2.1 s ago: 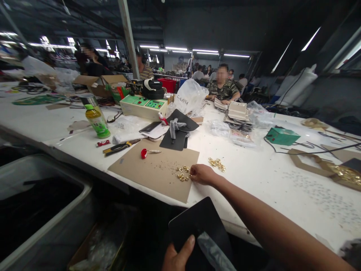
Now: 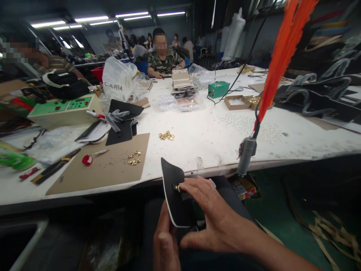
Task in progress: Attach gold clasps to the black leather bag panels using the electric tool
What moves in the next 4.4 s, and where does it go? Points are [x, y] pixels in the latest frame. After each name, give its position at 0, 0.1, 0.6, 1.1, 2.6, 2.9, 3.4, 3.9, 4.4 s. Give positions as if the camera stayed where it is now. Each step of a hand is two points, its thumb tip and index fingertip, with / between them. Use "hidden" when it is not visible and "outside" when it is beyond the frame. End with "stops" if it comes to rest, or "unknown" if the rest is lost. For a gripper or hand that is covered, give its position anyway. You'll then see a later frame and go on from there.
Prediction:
black leather bag panel with beige striped back: [176, 199] [179, 201] [184, 206] [194, 199] [190, 184] [190, 177] [187, 181] [190, 200] [191, 204]
gold clasp: [178, 187] [179, 190] [189, 203] hidden hidden hidden hidden hidden hidden
left hand: [160, 233]/[179, 200] [153, 238]/[176, 198] [181, 205]/[168, 186] [186, 192]/[178, 193] [183, 167]/[181, 161] [183, 167]/[181, 161] [182, 168]/[181, 161] stops
right hand: [182, 243]/[180, 189] [183, 231]/[183, 189] [203, 215]/[190, 203] [192, 188]/[191, 193] [260, 143]/[259, 150] [233, 124]/[231, 123] [232, 123]/[232, 126] unknown

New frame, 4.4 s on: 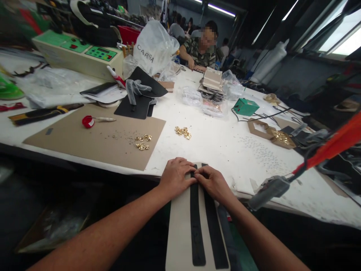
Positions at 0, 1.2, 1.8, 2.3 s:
grey electric screwdriver: [268, 193] [269, 190] [241, 144] [227, 148]
right hand: [197, 174]/[196, 176] [258, 197]/[267, 199] [223, 143]/[224, 146] [204, 147]/[207, 157]

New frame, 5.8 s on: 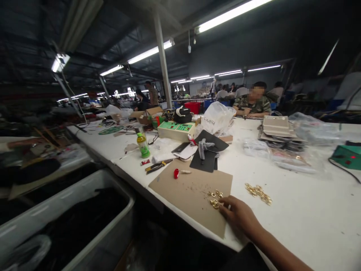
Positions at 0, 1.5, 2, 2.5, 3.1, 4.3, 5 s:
gold clasp: [219, 202] hidden hidden [348, 267] outside outside outside
right hand: [221, 206]/[218, 205] [238, 207]/[234, 208] [268, 210]/[262, 213] outside/[332, 258] outside outside unknown

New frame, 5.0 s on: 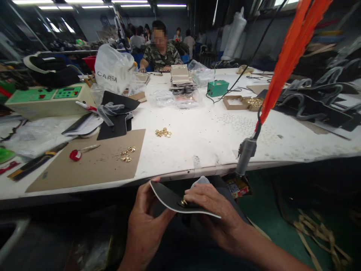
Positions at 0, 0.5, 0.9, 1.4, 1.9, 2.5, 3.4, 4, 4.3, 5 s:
black leather bag panel with beige striped back: [182, 207] [190, 202] [184, 197] [183, 198] [183, 183] [182, 186] [180, 194] [181, 199] stops
left hand: [173, 201]/[156, 184] [180, 185]/[174, 184] [178, 163]/[178, 159] [176, 161]/[173, 148] [181, 166]/[181, 159] [181, 167]/[181, 160] [183, 172]/[180, 161] stops
right hand: [198, 214]/[185, 201] [193, 189]/[190, 188] [185, 163]/[185, 165] [184, 163]/[184, 162] [209, 132]/[210, 131] [211, 125]/[214, 126] [213, 130]/[213, 131] [196, 139]/[197, 140] [181, 162]/[180, 164] [181, 164]/[182, 165]

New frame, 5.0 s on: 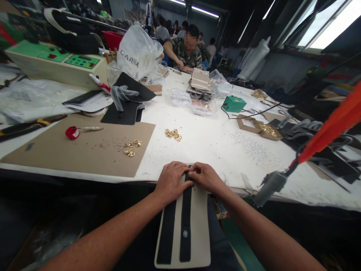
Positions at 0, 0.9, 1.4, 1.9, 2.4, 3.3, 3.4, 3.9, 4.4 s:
grey electric screwdriver: [270, 188] [273, 187] [271, 187] [220, 147] [210, 146] [206, 147] [207, 147] [224, 146] [256, 184]
right hand: [191, 175]/[192, 176] [262, 191]/[278, 189] [251, 184]/[256, 188] [199, 151]/[203, 159] [192, 153]/[195, 161] [188, 157]/[193, 162] [189, 156]/[193, 162] [200, 152]/[201, 161] [245, 198]/[250, 188]

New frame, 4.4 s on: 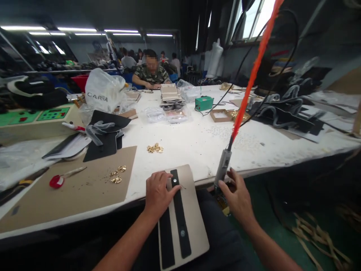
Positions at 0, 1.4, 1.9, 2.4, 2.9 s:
black leather bag panel with beige striped back: [180, 217] [177, 222] [180, 225] [180, 226] [182, 206]
gold clasp: hidden [178, 190] [177, 190] [177, 190] [183, 171]
left hand: [177, 186]/[172, 178] [170, 205]/[174, 195] [173, 202]/[176, 192] [171, 197]/[175, 188] [174, 208]/[181, 201]
right hand: [221, 183]/[227, 173] [179, 195]/[180, 195] [179, 198]/[173, 196] [185, 182]/[185, 171] [195, 173]/[195, 175]

